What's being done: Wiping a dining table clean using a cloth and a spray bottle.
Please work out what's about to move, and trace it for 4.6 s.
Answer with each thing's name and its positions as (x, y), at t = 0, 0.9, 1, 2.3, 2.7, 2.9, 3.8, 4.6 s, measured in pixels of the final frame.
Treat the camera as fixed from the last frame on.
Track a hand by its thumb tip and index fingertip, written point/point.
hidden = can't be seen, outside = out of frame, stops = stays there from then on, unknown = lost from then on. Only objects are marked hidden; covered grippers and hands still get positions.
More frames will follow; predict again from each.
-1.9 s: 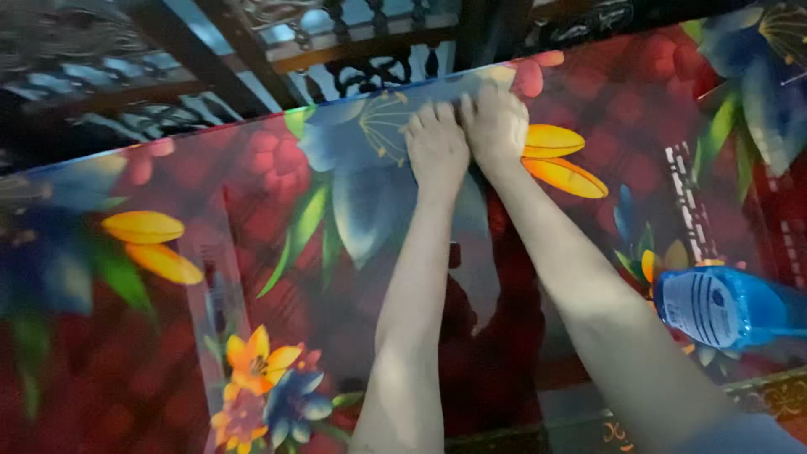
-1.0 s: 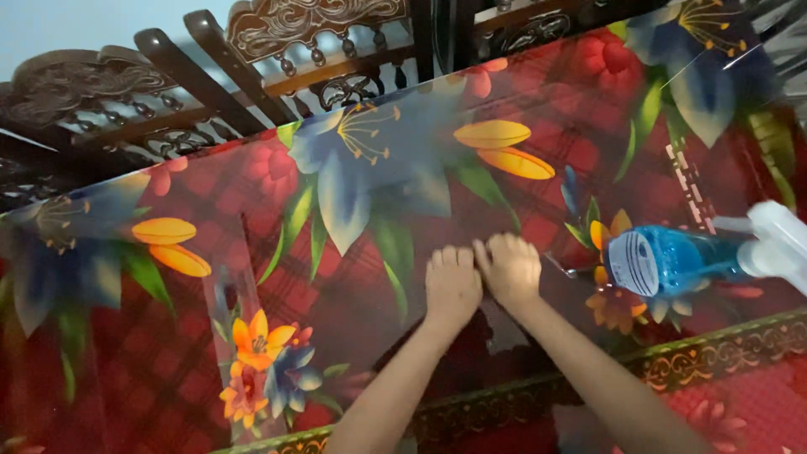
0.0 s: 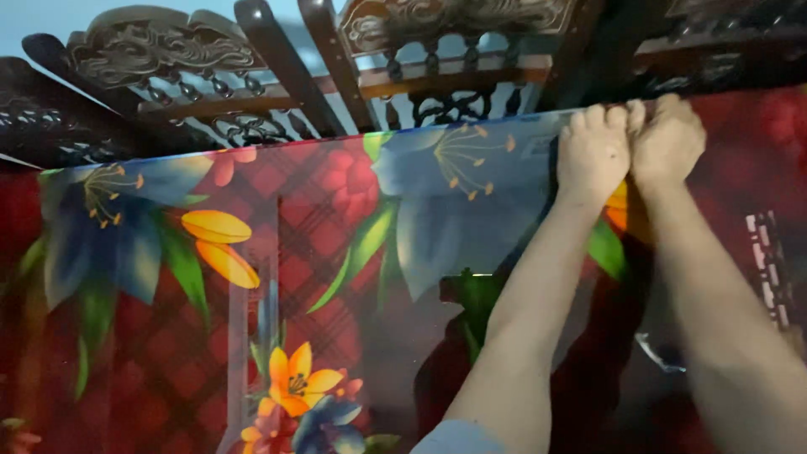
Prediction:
small brown cloth: (634, 120) (346, 141) (273, 150) (469, 178) (446, 201) (326, 207) (104, 284) (517, 252)
left hand: (621, 127)/(618, 121) (325, 151)/(328, 142) (254, 162)/(256, 152) (469, 201)/(472, 191) (435, 223)/(443, 207) (315, 235)/(322, 212) (100, 285)/(109, 279) (524, 285)/(528, 269)
right hand: (636, 110)/(655, 117) (360, 120)/(374, 127) (284, 130)/(298, 134) (498, 189)/(506, 201) (472, 202)/(486, 215) (356, 207)/(367, 216) (114, 282)/(126, 284) (546, 270)/(556, 283)

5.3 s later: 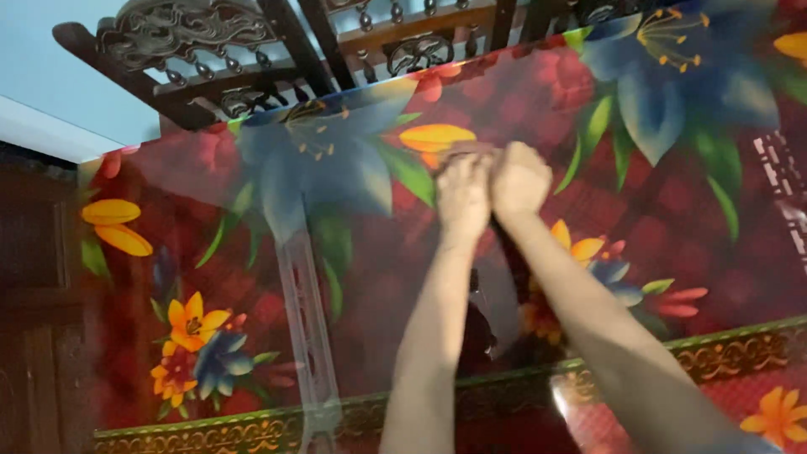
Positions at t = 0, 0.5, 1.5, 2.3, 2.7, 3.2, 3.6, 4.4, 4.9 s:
small brown cloth: (474, 154) (307, 229) (741, 131) (473, 179) (315, 247) (464, 206) (727, 159) (484, 208) (327, 299)
left hand: (483, 176)/(485, 159) (307, 233)/(305, 228) (772, 148)/(773, 133) (477, 207)/(477, 183) (324, 264)/(319, 250) (475, 200)/(465, 199) (757, 183)/(766, 162) (492, 239)/(491, 213) (332, 316)/(326, 300)
right hand: (498, 153)/(512, 160) (318, 222)/(327, 223) (769, 142)/(774, 151) (491, 174)/(501, 176) (326, 235)/(337, 238) (474, 206)/(478, 210) (760, 169)/(764, 180) (505, 203)/(519, 210) (333, 289)/(344, 291)

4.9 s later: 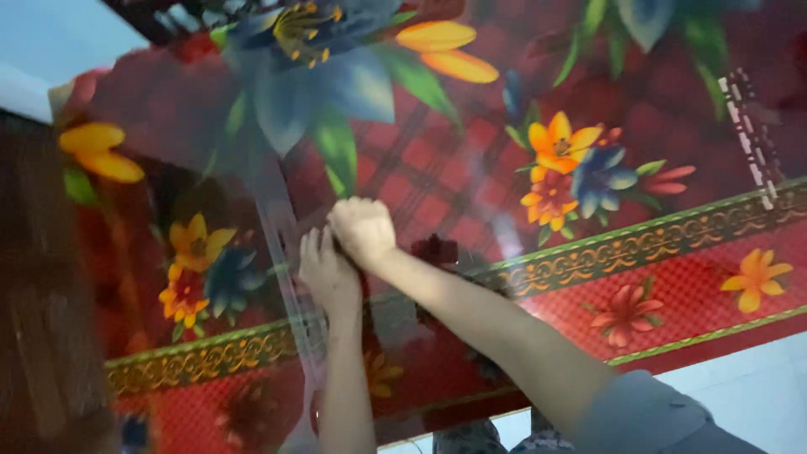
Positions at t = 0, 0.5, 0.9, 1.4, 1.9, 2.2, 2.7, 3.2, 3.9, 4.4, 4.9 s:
small brown cloth: (328, 227) (515, 142) (740, 104) (630, 127) (353, 213) (347, 251) (624, 138) (765, 143) (364, 256) (426, 260) (757, 176)
left hand: (334, 244)/(327, 229) (527, 147)/(514, 141) (762, 133)/(768, 108) (639, 160)/(640, 133) (364, 232)/(361, 218) (359, 269)/(347, 250) (655, 149)/(646, 153) (771, 174)/(772, 154) (377, 280)/(375, 262) (440, 271)/(433, 261) (800, 204)/(800, 183)
right hand: (333, 217)/(344, 219) (541, 146)/(551, 145) (772, 115)/(779, 123) (657, 129)/(667, 142) (367, 212)/(376, 214) (359, 248)/(370, 250) (655, 151)/(658, 155) (788, 158)/(798, 169) (382, 251)/(397, 255) (434, 261)/(448, 261) (791, 190)/(794, 193)

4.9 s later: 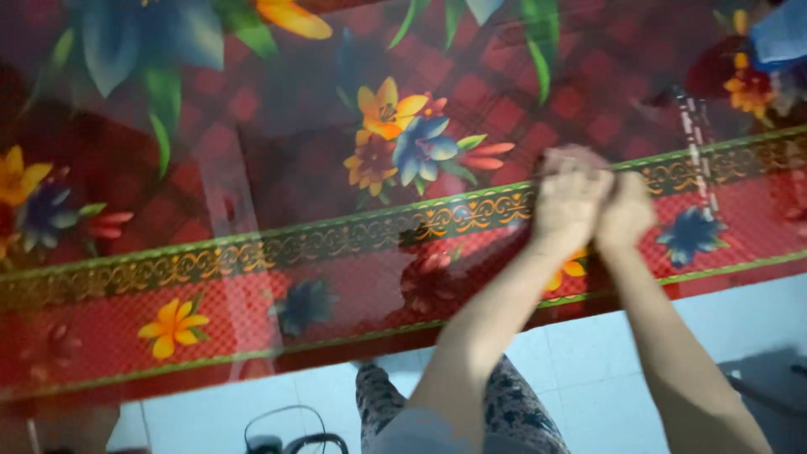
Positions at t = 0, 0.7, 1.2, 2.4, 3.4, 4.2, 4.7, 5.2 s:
small brown cloth: (577, 161) (391, 204) (125, 285) (597, 225) (147, 356) (596, 280) (342, 324) (142, 389)
left hand: (597, 190)/(600, 169) (388, 238)/(391, 213) (140, 312)/(133, 291) (598, 262)/(604, 239) (149, 356)/(143, 340) (588, 317)/(597, 295) (337, 361)/(334, 338) (153, 415)/(141, 397)
right hand: (613, 180)/(617, 184) (416, 203)/(428, 211) (137, 283)/(151, 283) (628, 241)/(633, 253) (145, 348)/(154, 346) (616, 292)/(624, 300) (361, 317)/(370, 317) (152, 379)/(161, 376)

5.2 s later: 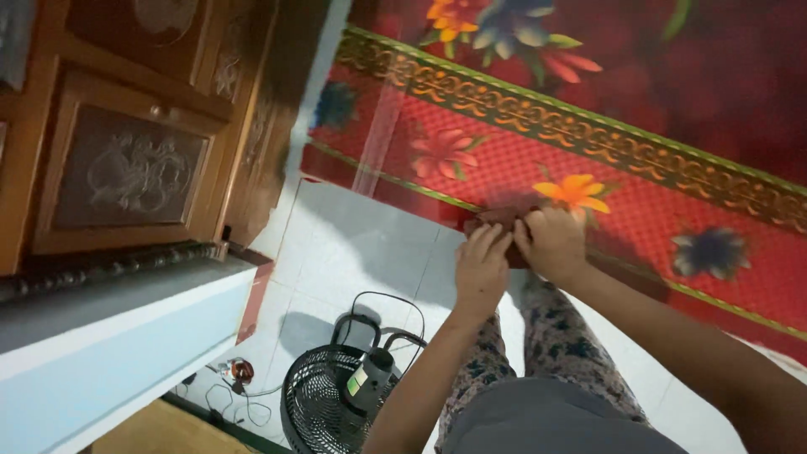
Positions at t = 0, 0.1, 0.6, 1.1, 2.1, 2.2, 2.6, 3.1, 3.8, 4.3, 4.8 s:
small brown cloth: (504, 227) (474, 214) (332, 172) (325, 102) outside outside outside outside outside (369, 95) (383, 129)
left hand: (502, 255)/(507, 234) (472, 243)/(476, 224) (338, 194)/(341, 181) (320, 109)/(322, 99) outside outside outside outside outside (375, 76)/(405, 80) (380, 99)/(408, 115)
right hand: (518, 224)/(533, 226) (488, 212)/(502, 215) (345, 167)/(356, 168) (328, 97)/(340, 105) outside outside outside outside outside (390, 108)/(380, 113) (394, 149)/(386, 156)

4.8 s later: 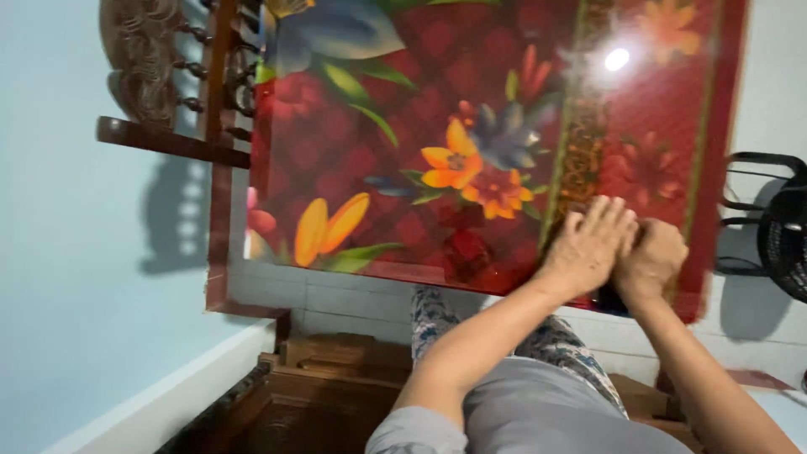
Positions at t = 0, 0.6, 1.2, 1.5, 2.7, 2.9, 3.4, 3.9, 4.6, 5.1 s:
small brown cloth: (630, 240) (279, 202) (484, 159) (689, 213) (363, 110) (510, 109) (683, 170) (422, 90) (454, 48) (726, 116)
left hand: (616, 246)/(629, 213) (276, 210)/(265, 183) (475, 165)/(478, 133) (677, 210)/(694, 180) (359, 117)/(351, 80) (500, 110)/(507, 80) (688, 177)/(716, 152) (407, 75)/(409, 62) (445, 54)/(446, 19) (717, 108)/(734, 78)
right hand: (635, 227)/(642, 234) (275, 190)/(288, 195) (487, 156)/(490, 164) (684, 208)/(690, 209) (363, 95)/(372, 101) (511, 106)/(513, 108) (713, 176)/(716, 180) (428, 83)/(436, 77) (453, 34)/(457, 34) (731, 110)/(739, 106)

